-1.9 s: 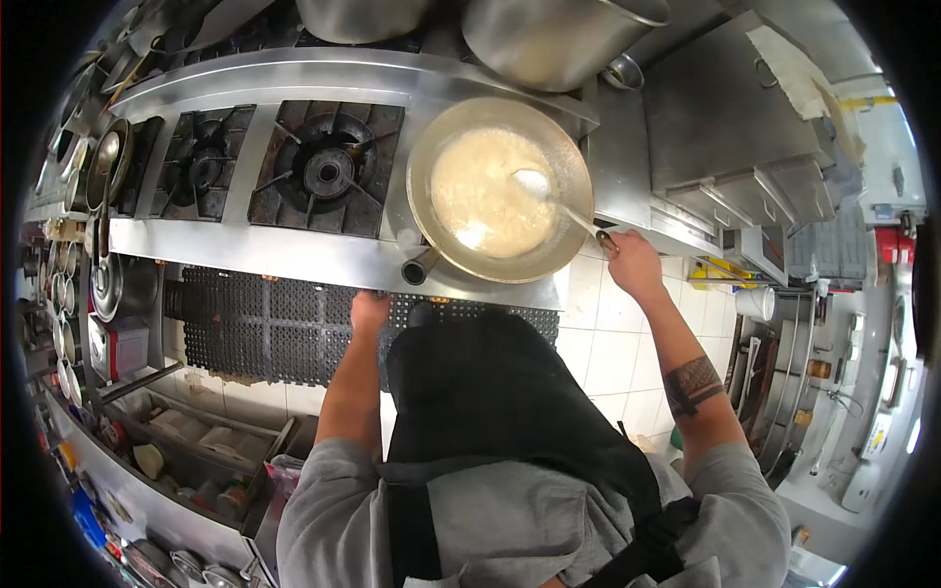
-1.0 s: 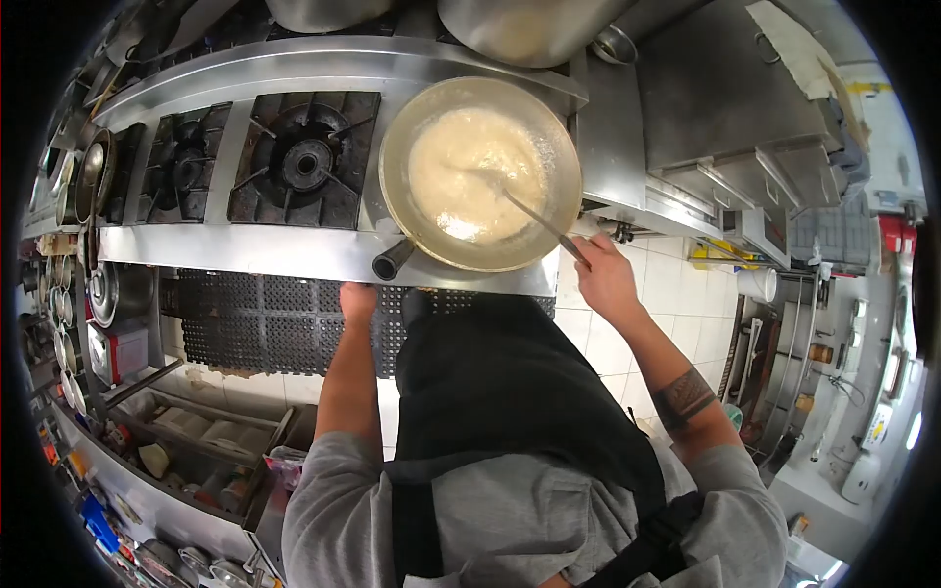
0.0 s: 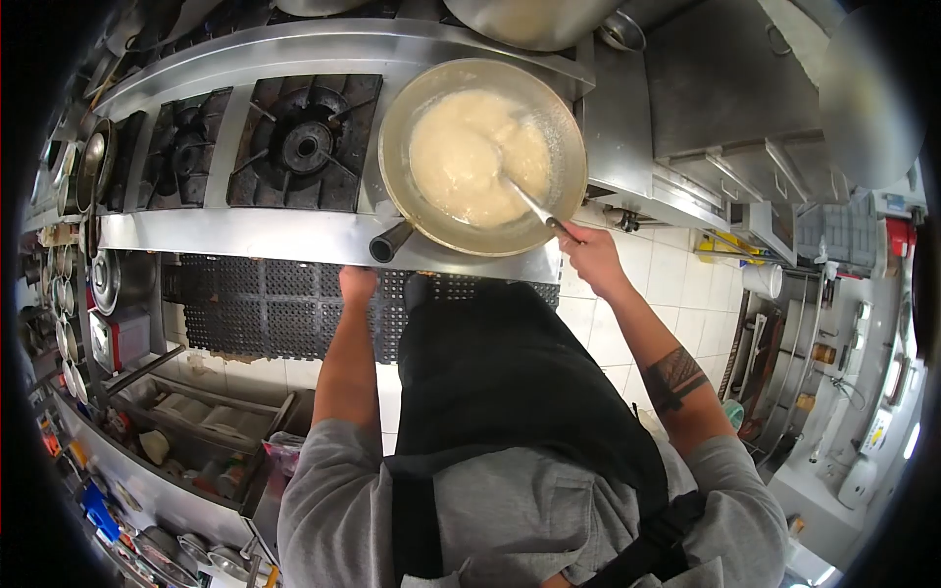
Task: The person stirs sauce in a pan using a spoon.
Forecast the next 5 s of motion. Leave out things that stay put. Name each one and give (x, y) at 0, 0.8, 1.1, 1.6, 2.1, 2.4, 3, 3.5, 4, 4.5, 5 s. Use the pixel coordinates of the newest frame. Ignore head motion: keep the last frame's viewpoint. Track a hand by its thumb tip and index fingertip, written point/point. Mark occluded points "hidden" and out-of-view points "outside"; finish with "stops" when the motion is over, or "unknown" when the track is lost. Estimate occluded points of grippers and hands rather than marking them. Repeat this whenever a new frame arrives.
long metal spoon with dark handle: (525, 197) (544, 173) (569, 151) (519, 203) (554, 128) (537, 68) (589, 195) (489, 212) (562, 156) (572, 159) (525, 206)
left hand: (371, 263)/(364, 257) (357, 335)/(345, 333) (352, 314)/(341, 306) (375, 274)/(359, 266) (368, 302)/(349, 294) (372, 355)/(357, 348) (362, 334)/(352, 325) (354, 348)/(344, 342) (357, 355)/(343, 351) stops
right hand: (564, 244)/(561, 228) (588, 239)/(587, 218) (603, 197)/(603, 178) (574, 239)/(568, 226) (641, 147)/(618, 132) (608, 79)/(583, 64) (648, 224)/(642, 211) (540, 252)/(533, 243) (605, 200)/(604, 183) (612, 204)/(612, 188) (581, 228)/(575, 221)

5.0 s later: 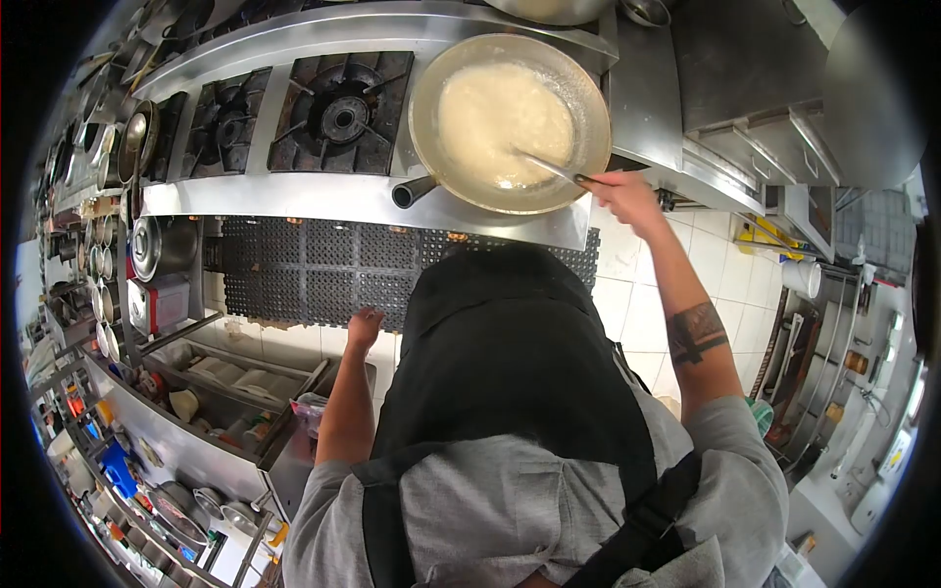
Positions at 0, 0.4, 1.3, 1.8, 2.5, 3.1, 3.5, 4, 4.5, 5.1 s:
long metal spoon with dark handle: (544, 165) (531, 154) (538, 139) (530, 145) (591, 163) (612, 114) (598, 133) (579, 148) (616, 100) (581, 133)
left hand: (382, 314)/(373, 310) (392, 273)/(380, 262) (404, 227)/(393, 227) (390, 310)/(382, 310) (369, 318)/(367, 317) (431, 364)/(428, 362) (457, 406)/(454, 405) (456, 386)/(450, 386) (458, 392)/(452, 392) (465, 393)/(460, 392)
right hand: (599, 186)/(595, 180) (573, 178)/(573, 172) (578, 171)/(586, 166) (568, 172)/(575, 169) (627, 187)/(632, 188) (669, 140)/(672, 135) (635, 147)/(638, 147) (642, 176)/(641, 177) (662, 134)/(664, 128) (616, 145)/(620, 146)

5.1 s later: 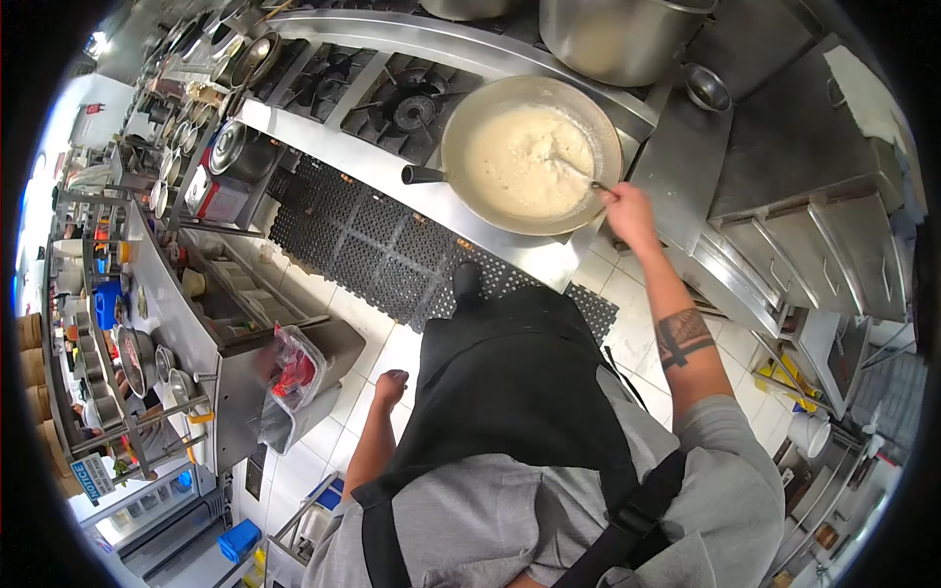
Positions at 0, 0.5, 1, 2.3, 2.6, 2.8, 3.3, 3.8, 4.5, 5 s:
long metal spoon with dark handle: (576, 173) (568, 171) (543, 178) (526, 181) (556, 188) (518, 195) (547, 212) (558, 192) (545, 212) (559, 202)
left hand: (407, 374)/(405, 374) (403, 359)/(402, 358) (379, 326)/(380, 325) (358, 277)/(360, 274) (356, 279)/(357, 277) (357, 273)/(356, 276) (354, 274)/(355, 271) (357, 277)/(356, 275) (424, 216)/(421, 210) (423, 217)/(418, 211)
right hand: (605, 192)/(613, 196) (600, 193)/(607, 198) (583, 201)/(591, 207) (551, 218)/(557, 228) (563, 216)/(570, 229) (553, 227)/(560, 239) (566, 234)/(572, 246) (566, 221)/(574, 233) (568, 243)/(578, 254) (574, 233)/(580, 244)

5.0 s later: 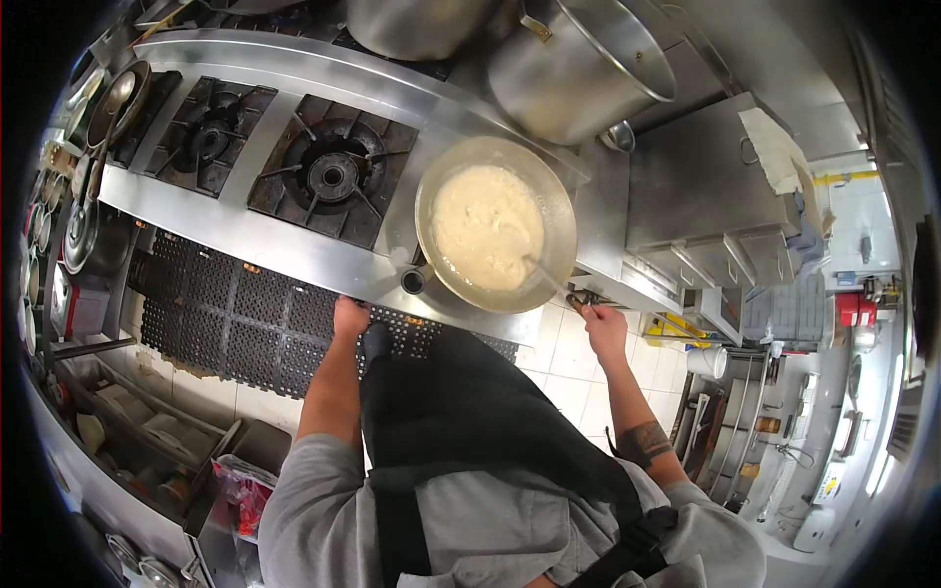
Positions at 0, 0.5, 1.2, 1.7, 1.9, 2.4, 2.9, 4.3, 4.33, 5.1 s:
long metal spoon with dark handle: (551, 278) (549, 266) (558, 290) (557, 271) (528, 281) (536, 287) (531, 276) (522, 268) (524, 273) (560, 266)
left hand: (367, 304)/(355, 296) (357, 337)/(343, 335) (314, 373)/(311, 369) (318, 365)/(315, 365) (326, 352)/(320, 350) (365, 303)/(360, 291) (367, 302)/(355, 292) (367, 304)/(352, 295) (371, 303)/(356, 295) (364, 319)/(349, 309)
right hand: (578, 307)/(579, 312) (571, 296)/(573, 303) (581, 307)/(580, 314) (571, 298)/(569, 304) (565, 308)/(565, 314) (581, 312)/(580, 318) (581, 308)/(579, 309) (563, 299)/(561, 305) (565, 303)/(563, 310) (588, 296)/(587, 300)

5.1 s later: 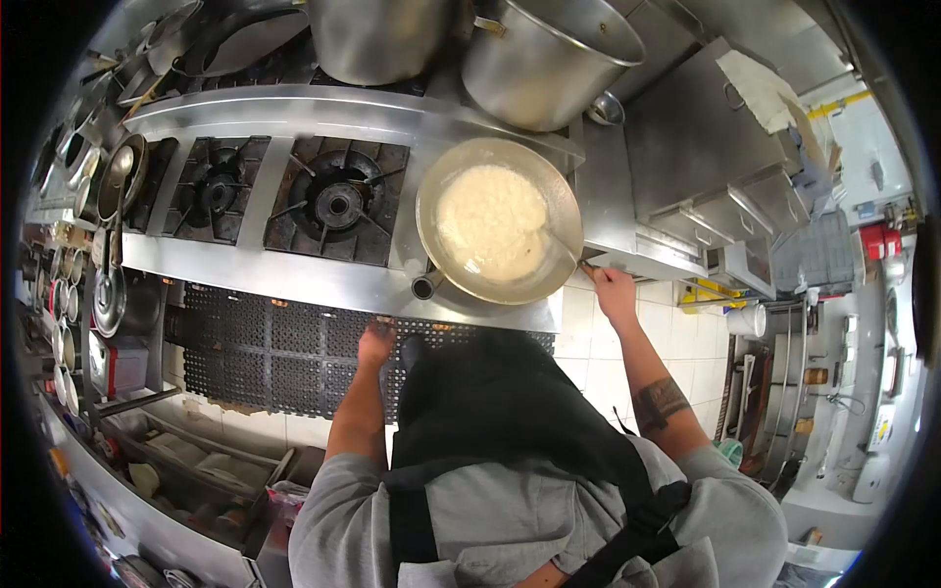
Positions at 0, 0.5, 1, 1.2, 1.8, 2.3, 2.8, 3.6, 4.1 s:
long metal spoon with dark handle: (566, 248) (522, 271) (546, 281) (551, 284) (510, 274) (527, 259) (600, 191) (549, 224) (593, 183)
left hand: (393, 333)/(377, 325) (391, 321)/(376, 314) (387, 324)/(375, 324) (387, 325)/(374, 326) (393, 389)/(384, 389) (356, 400)/(350, 400) (408, 448)/(403, 451) (488, 475)/(483, 478) (478, 468)/(471, 470)
right hand: (598, 273)/(599, 277) (566, 291)/(567, 297) (595, 300)/(596, 305) (593, 301)/(592, 307) (551, 294)/(552, 298) (574, 281)/(576, 289) (630, 213)/(630, 203) (599, 226)/(597, 222) (628, 191)/(624, 184)

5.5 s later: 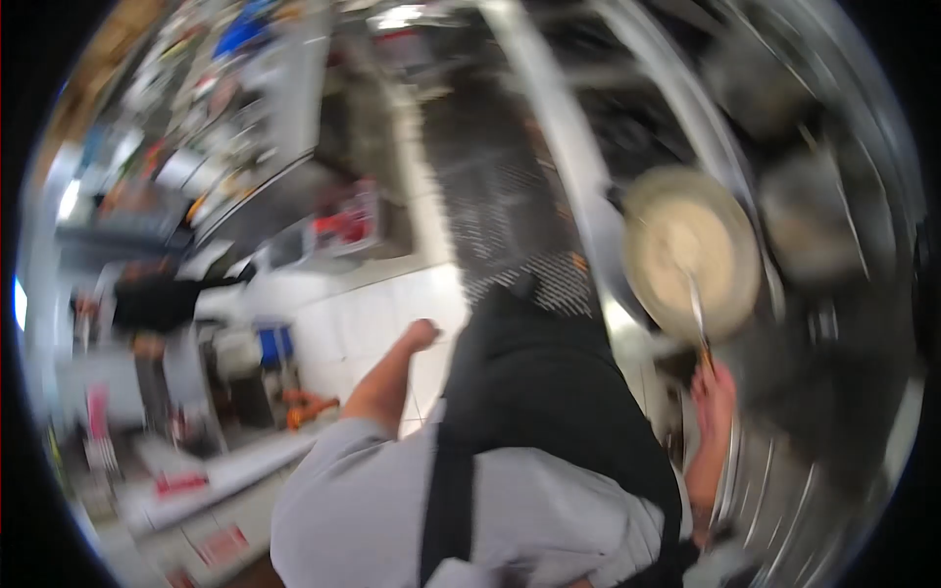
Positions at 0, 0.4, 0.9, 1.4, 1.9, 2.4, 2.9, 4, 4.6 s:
long metal spoon with dark handle: (695, 307) (726, 300) (677, 317) (647, 268) (717, 290) (689, 270) (676, 293) (705, 271) (705, 319)
left hand: (441, 334)/(431, 335) (494, 256)/(489, 258) (575, 222)/(578, 214) (572, 215)/(565, 205) (550, 214)/(545, 198) (485, 216)/(477, 214) (491, 263)/(483, 265) (490, 219)/(484, 223) (482, 226)/(485, 223)
right hand: (708, 364)/(705, 364) (715, 369)/(722, 365) (657, 354)/(660, 354) (637, 303)/(633, 301) (690, 335)/(699, 337) (690, 312)/(689, 314) (686, 354)/(685, 348) (696, 337)/(709, 324) (693, 365)/(699, 364)

